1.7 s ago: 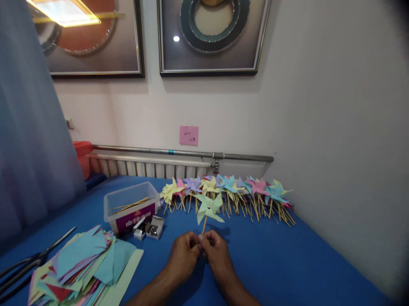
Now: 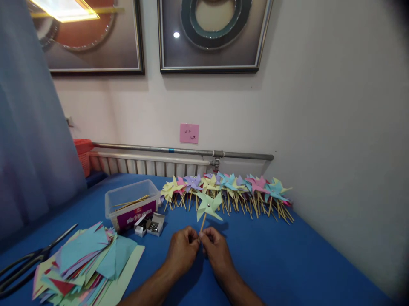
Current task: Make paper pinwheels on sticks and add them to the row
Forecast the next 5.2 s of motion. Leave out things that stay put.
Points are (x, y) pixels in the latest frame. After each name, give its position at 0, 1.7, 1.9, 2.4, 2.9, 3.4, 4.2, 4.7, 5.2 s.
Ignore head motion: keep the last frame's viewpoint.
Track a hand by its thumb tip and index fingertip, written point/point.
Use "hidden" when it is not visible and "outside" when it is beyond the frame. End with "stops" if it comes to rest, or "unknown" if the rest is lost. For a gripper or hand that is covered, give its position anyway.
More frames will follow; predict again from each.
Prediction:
light green paper pinwheel on a stick: (208, 207) (200, 204) (201, 204) (200, 203) (194, 200) (191, 200) (181, 183) (181, 182) (182, 179)
left hand: (196, 238)/(196, 243) (191, 236)/(191, 238) (191, 236)/(191, 238) (189, 236)/(191, 237) (184, 230)/(186, 232) (182, 229)/(184, 232) (179, 206)/(180, 207) (177, 204)/(178, 205) (178, 201)/(179, 202)

